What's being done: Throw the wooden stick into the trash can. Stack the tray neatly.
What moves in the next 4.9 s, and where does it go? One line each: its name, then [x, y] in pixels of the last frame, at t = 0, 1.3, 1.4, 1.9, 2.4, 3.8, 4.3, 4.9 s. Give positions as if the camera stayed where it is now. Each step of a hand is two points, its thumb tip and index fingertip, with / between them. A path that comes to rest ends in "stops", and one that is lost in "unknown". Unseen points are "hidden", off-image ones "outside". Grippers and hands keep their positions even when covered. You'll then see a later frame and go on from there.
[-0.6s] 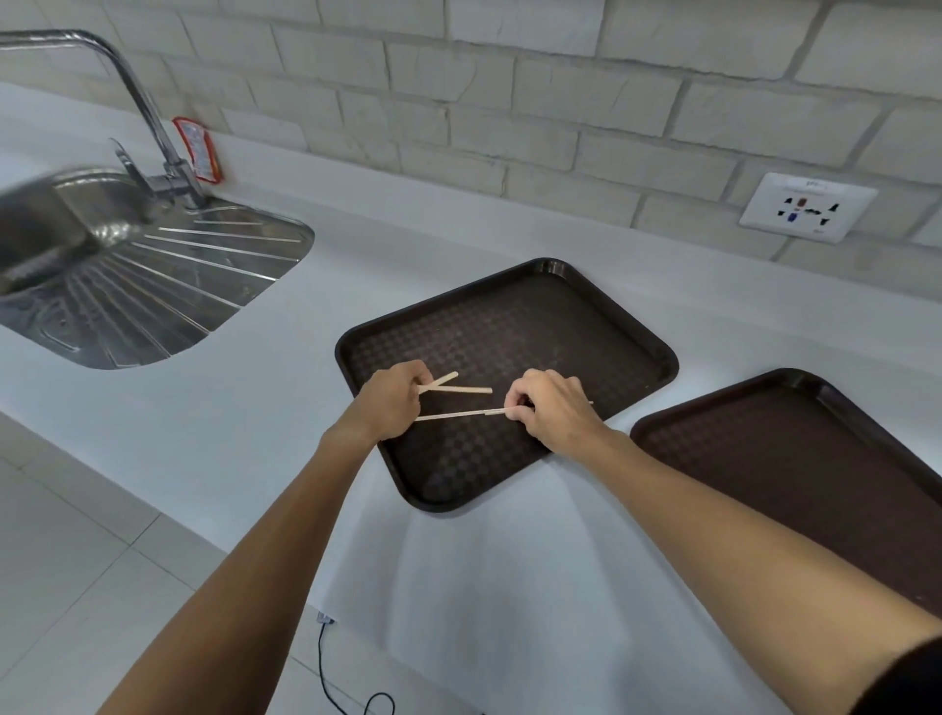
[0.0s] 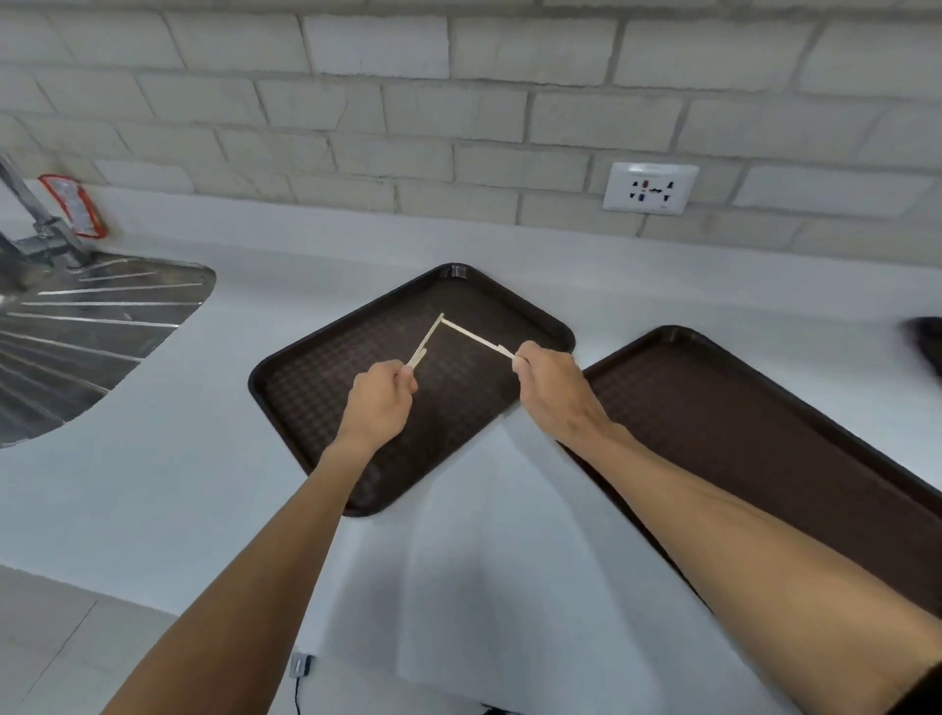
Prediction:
wooden sticks: [422, 346] outside outside outside hidden hidden hidden hidden
dark brown plastic tray: [765, 464] [765, 464] [765, 464] [765, 464] [765, 464] [765, 464] [754, 519] [688, 446]
left hand: [406, 367]/[415, 390] outside outside outside outside [719, 537]/[685, 491] [658, 510]/[606, 459] [561, 424]/[551, 377]
right hand: [526, 359]/[528, 380] outside outside outside outside [936, 578]/[941, 541] [861, 473]/[868, 438] [814, 417]/[811, 434]

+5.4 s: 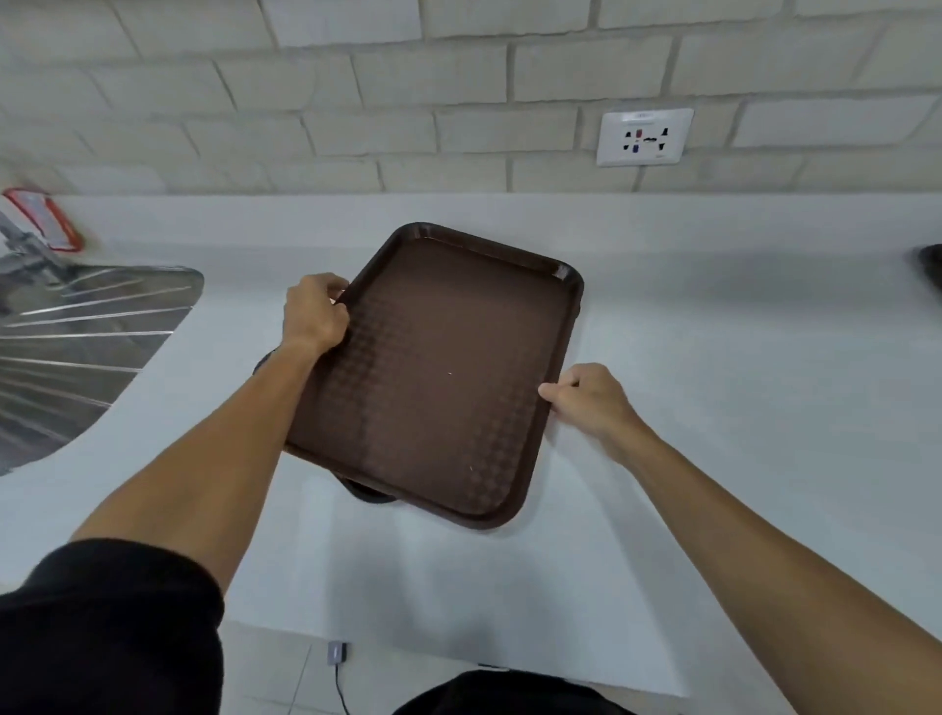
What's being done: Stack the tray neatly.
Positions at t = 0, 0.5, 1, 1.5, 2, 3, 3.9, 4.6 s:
dark brown plastic tray: [434, 369] [414, 363] [420, 376] [460, 380] [604, 402] outside outside outside
left hand: [334, 308]/[346, 290] [332, 294]/[347, 275] [353, 294]/[363, 280] [370, 334]/[368, 334] [488, 346]/[492, 345] outside outside outside
right hand: [544, 387]/[557, 397] [479, 365]/[517, 380] [485, 380]/[518, 361] [576, 367]/[577, 373] [738, 398]/[725, 385] outside outside outside

